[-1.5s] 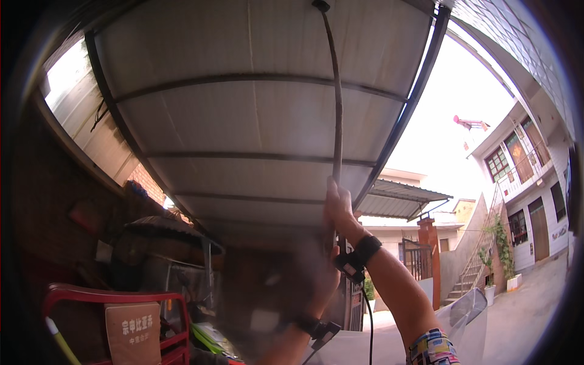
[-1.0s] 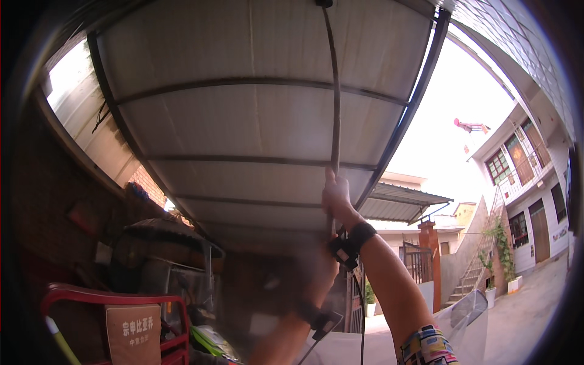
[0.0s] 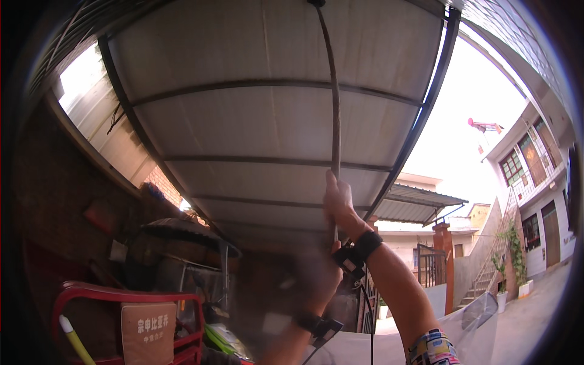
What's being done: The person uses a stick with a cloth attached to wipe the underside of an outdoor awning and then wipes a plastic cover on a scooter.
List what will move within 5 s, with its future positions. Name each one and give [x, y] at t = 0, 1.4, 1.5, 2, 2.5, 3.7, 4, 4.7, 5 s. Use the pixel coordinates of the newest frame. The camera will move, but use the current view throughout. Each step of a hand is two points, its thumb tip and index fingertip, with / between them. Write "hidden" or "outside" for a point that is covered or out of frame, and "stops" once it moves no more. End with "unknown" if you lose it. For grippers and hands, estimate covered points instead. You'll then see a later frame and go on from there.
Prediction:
long wooden stick with dark cloth tip: [336, 130] [342, 141] [331, 126] [329, 150] [327, 184] [327, 184] [324, 193] [338, 162] [334, 169]
left hand: [333, 255]/[333, 252] [342, 269]/[343, 251] [335, 240]/[334, 230] [339, 258]/[336, 255] [329, 286]/[328, 280] [330, 283]/[329, 282] [323, 289]/[324, 287] [338, 273]/[337, 266] [330, 280]/[327, 276]
right hand: [329, 171]/[329, 188] [336, 178]/[334, 194] [325, 156]/[322, 174] [324, 184]/[324, 198] [319, 230]/[319, 242] [320, 223]/[320, 235] [316, 233]/[316, 245] [330, 187]/[330, 200] [324, 198]/[327, 210]

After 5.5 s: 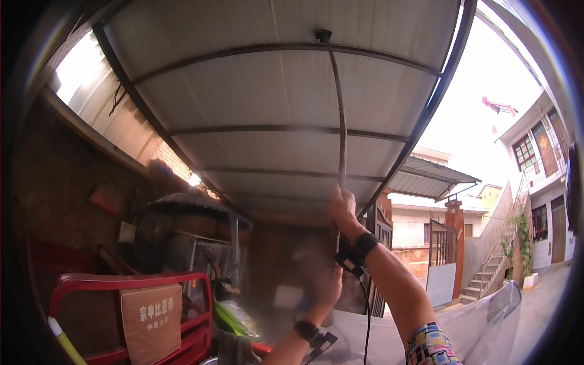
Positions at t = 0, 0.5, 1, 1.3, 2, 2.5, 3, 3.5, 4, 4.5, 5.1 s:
long wooden stick with dark cloth tip: [343, 144] [363, 110] [353, 147] [351, 133] [359, 124] [350, 145] [354, 102] [353, 139] [367, 137] [357, 141] [362, 149]
left hand: [336, 265]/[332, 268] [355, 235]/[352, 251] [345, 261]/[345, 264] [340, 266]/[331, 258] [355, 246]/[355, 261] [344, 274]/[344, 279] [349, 237]/[347, 225] [345, 258]/[348, 270] [362, 258]/[359, 269] [353, 255]/[356, 276] [362, 267]/[359, 272]
right hand: [334, 183]/[334, 196] [356, 140]/[352, 160] [345, 184]/[347, 196] [343, 176]/[342, 190] [352, 159]/[354, 170] [341, 185]/[345, 195] [345, 127]/[349, 145] [344, 182]/[347, 191] [353, 173]/[357, 182] [348, 179]/[353, 189] [353, 187]/[357, 197]

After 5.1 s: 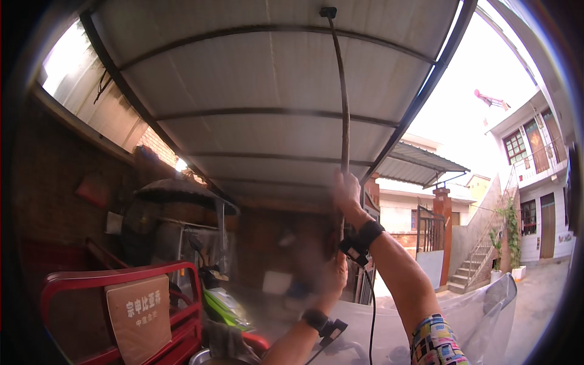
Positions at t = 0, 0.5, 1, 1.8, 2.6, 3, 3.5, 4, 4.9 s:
long wooden stick with dark cloth tip: [346, 130] [339, 130] [344, 133] [332, 133] [324, 129] [334, 136] [350, 115] [340, 133] [298, 96]
left hand: [347, 255]/[345, 260] [338, 241]/[341, 264] [340, 253]/[336, 260] [331, 251]/[329, 265] [325, 250]/[323, 251] [324, 255]/[323, 255] [338, 237]/[336, 247] [329, 254]/[329, 257] [302, 218]/[305, 244]
right hand: [336, 170]/[340, 180] [329, 165]/[334, 176] [336, 173]/[336, 183] [323, 171]/[328, 182] [315, 168]/[319, 179] [323, 176]/[325, 185] [338, 149]/[341, 161] [329, 171]/[332, 180] [289, 128]/[290, 147]

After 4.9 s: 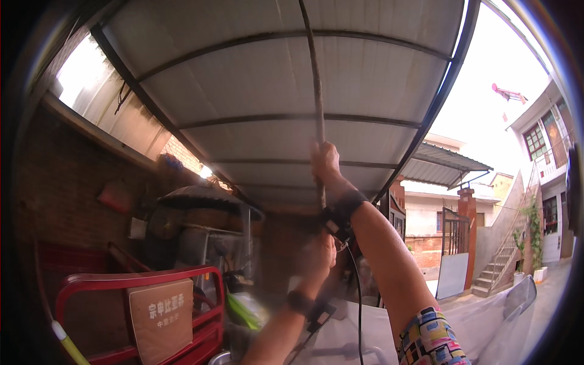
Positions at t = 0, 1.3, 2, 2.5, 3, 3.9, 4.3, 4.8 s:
long wooden stick with dark cloth tip: [318, 105] [319, 126] [378, 138] [439, 143] [414, 121] [301, 123] [270, 88] [343, 42]
left hand: [327, 224]/[330, 250] [331, 247]/[332, 259] [383, 254]/[383, 271] [421, 247]/[415, 267] [397, 216]/[398, 240] [299, 242]/[296, 268] [305, 231]/[306, 250] [348, 206]/[337, 221]
right hand: [311, 137]/[313, 156] [312, 161]/[318, 172] [371, 171]/[372, 182] [427, 169]/[426, 181] [400, 140]/[401, 156] [292, 153]/[299, 165] [267, 126]/[276, 141] [327, 73]/[328, 95]

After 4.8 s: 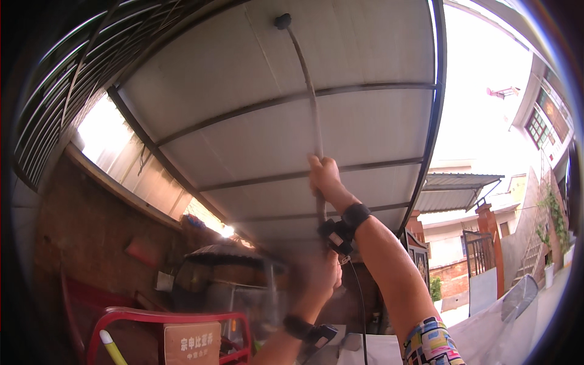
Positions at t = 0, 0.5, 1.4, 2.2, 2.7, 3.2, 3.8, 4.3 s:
long wooden stick with dark cloth tip: [318, 125] [375, 118] [280, 84] [295, 70] [370, 58] [383, 83] [340, 70] [270, 94]
left hand: [339, 252]/[330, 264] [374, 243]/[374, 264] [290, 199]/[298, 225] [320, 187]/[314, 206] [384, 186]/[380, 208] [394, 227]/[392, 249] [337, 180]/[341, 209] [294, 211]/[298, 223]
right hand: [311, 151]/[314, 169] [365, 150]/[367, 166] [270, 110]/[275, 122] [289, 91]/[292, 106] [359, 83]/[363, 99] [376, 117]/[380, 134] [327, 94]/[334, 105] [264, 128]/[266, 133]

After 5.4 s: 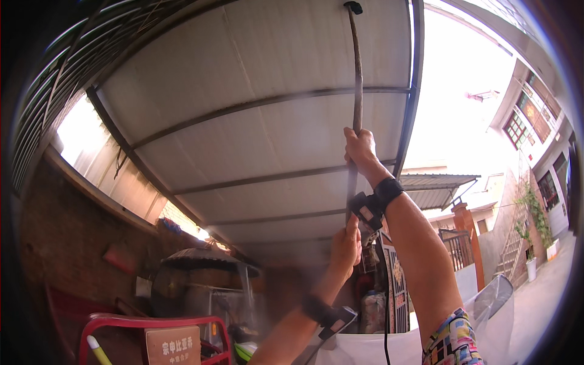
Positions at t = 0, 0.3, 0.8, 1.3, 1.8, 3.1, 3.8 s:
long wooden stick with dark cloth tip: [358, 105] [313, 103] [255, 133] [332, 131] [322, 135] [356, 152] [303, 157]
left hand: [353, 214]/[355, 238] [317, 222]/[316, 243] [290, 241]/[291, 258] [348, 247]/[349, 267] [319, 244]/[323, 267] [352, 261]/[353, 279] [301, 269]/[300, 289]
right hand: [345, 126]/[350, 139] [302, 131]/[308, 141] [254, 157]/[259, 168] [326, 160]/[328, 173] [313, 162]/[317, 173] [346, 181]/[348, 191] [294, 190]/[299, 197]

